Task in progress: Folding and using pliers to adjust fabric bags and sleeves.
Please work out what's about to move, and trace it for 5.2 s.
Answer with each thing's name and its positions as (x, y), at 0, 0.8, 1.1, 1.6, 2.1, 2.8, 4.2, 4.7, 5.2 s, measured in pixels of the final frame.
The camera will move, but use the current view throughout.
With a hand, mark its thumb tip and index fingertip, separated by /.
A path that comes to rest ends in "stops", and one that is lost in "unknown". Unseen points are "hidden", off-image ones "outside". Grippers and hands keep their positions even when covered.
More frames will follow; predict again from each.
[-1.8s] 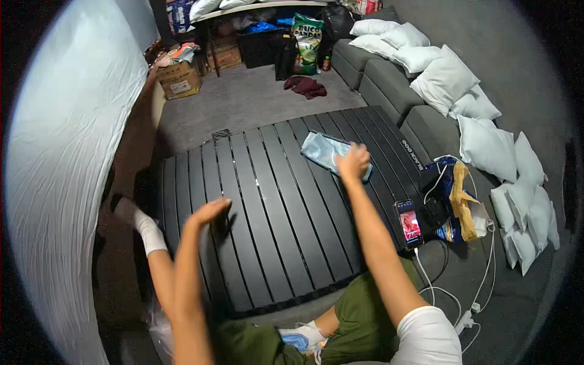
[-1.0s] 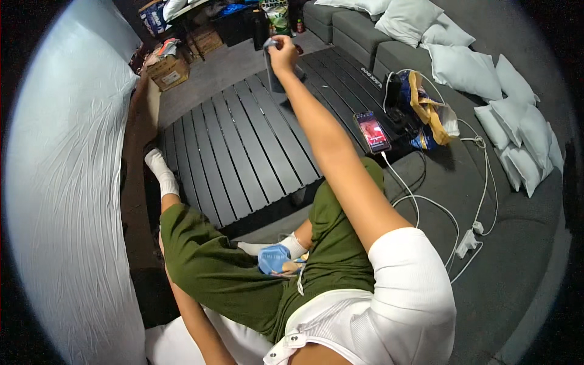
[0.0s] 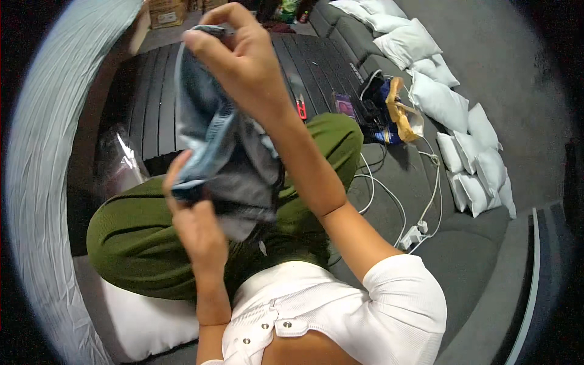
light blue fabric sleeve: (219, 137) (159, 202) (174, 172) (188, 144) (202, 63) (225, 95) (232, 111) (229, 113) (233, 107)
left hand: (207, 196)/(184, 166) (62, 239)/(60, 226) (83, 175)/(96, 162) (100, 148)/(106, 140) (126, 77)/(129, 72) (153, 95)/(156, 93) (163, 127)/(170, 120) (163, 124)/(169, 115) (168, 122)/(170, 115)
right hand: (192, 38)/(205, 34) (279, 145)/(279, 138) (293, 111)/(301, 112) (298, 116)/(299, 112) (272, 61)/(275, 60) (277, 104)/(293, 104) (296, 110)/(306, 99) (294, 110)/(304, 99) (299, 98)/(301, 98)

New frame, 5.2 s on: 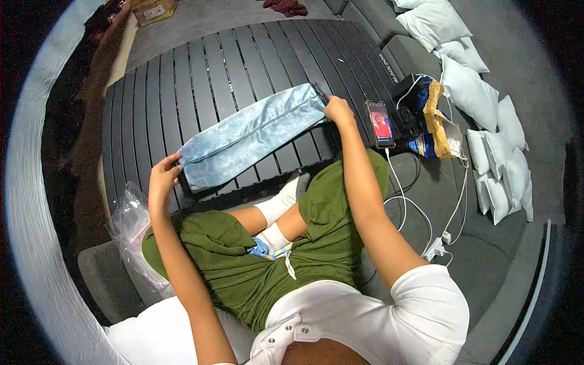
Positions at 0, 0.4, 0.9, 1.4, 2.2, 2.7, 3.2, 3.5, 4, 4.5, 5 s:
red-handled thread snips: hidden hidden hidden hidden (305, 106) (292, 102) (287, 123) (286, 122) (286, 111) stops
left hand: (180, 167)/(181, 155) (183, 166)/(184, 154) (183, 163)/(185, 150) (191, 158)/(191, 150) (193, 160)/(196, 150) (198, 159)/(201, 151) (194, 157)/(197, 150) (193, 157)/(195, 149) (203, 160)/(204, 153) (200, 159)/(198, 148) (200, 160)/(197, 147)
right hand: (328, 107)/(329, 104) (332, 106)/(334, 100) (343, 107)/(349, 103) (324, 100)/(322, 96) (306, 110)/(306, 103) (294, 106)/(294, 97) (278, 112)/(275, 117) (280, 111)/(276, 117) (283, 110)/(281, 115) (282, 111)/(282, 115) (285, 112)/(281, 106)

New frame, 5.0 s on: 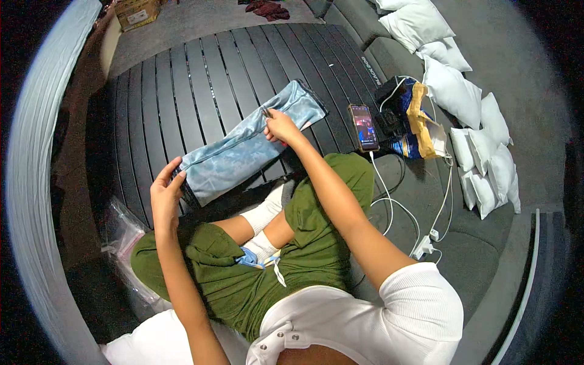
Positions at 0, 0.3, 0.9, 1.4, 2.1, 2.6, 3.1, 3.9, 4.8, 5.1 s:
light blue fabric sleeve: (246, 146) (245, 146) (265, 134) (265, 132) (267, 130) (264, 131) (262, 131) (257, 130) (235, 155) (244, 147)
red-handled thread snips: (268, 116) (268, 115) (234, 153) (235, 144) (235, 141) (242, 140) (242, 141) (242, 142) (257, 157) (254, 184)
left hand: (185, 173)/(181, 159) (183, 171)/(178, 158) (206, 183)/(208, 174) (279, 191)/(276, 192) unknown
right hand: (267, 119)/(263, 114) (264, 119)/(261, 111) (225, 161)/(229, 153) (230, 152)/(235, 148) (230, 151)/(235, 151) (234, 150)/(242, 151) unknown

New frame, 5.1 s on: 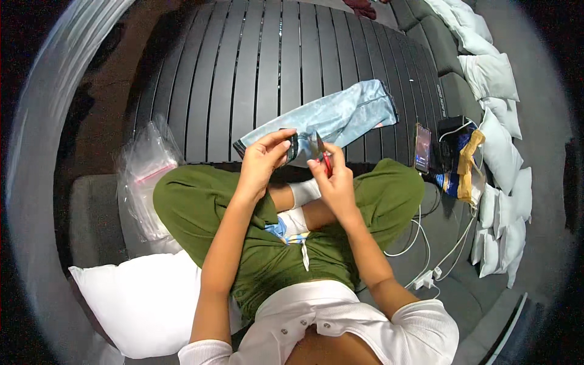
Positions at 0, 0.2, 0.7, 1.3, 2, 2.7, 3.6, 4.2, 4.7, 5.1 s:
light blue fabric sleeve: (328, 119) (330, 120) (336, 125) (341, 125) stops
red-handled thread snips: (325, 157) (317, 165) (314, 155) (331, 150) (316, 171) (323, 160) (325, 159) (320, 160) stops
left hand: (290, 145)/(290, 127) (294, 149)/(297, 133) (298, 153)/(300, 132) (296, 152)/(300, 133) (297, 156)/(298, 133) (298, 159)/(299, 135) (289, 150)/(291, 132) (292, 153)/(293, 144) (291, 151)/(292, 144) (289, 149)/(289, 140)
right hand: (315, 161)/(323, 147) (306, 165)/(318, 161) (305, 156)/(315, 161) (321, 154)/(324, 161) (306, 172)/(318, 174) (317, 162)/(325, 167) (315, 163)/(324, 165) (312, 165)/(321, 165) stops

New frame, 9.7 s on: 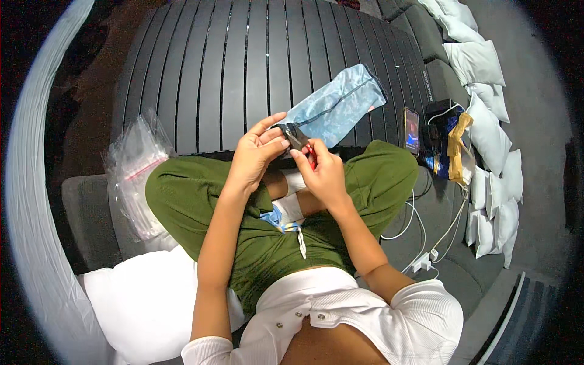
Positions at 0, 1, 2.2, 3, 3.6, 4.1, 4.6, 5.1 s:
light blue fabric sleeve: (332, 109) (334, 109) (325, 141) (256, 202) (286, 200) (302, 194) (308, 194) (306, 200)
red-handled thread snips: (306, 150) (310, 149) (318, 151) (322, 141) (327, 220) (324, 222) (324, 218) (337, 218)
left hand: (286, 142)/(284, 116) (287, 142)/(285, 118) (270, 129)/(267, 116) (155, 229)/(142, 206) (276, 220)/(263, 194) (303, 225)/(279, 193) stops
right hand: (297, 152)/(306, 149) (304, 151)/(311, 151) (301, 150)/(316, 143) (320, 153)/(334, 152) (318, 220)/(324, 206) (310, 230)/(324, 218) (311, 230)/(330, 220) (328, 227)/(340, 219)

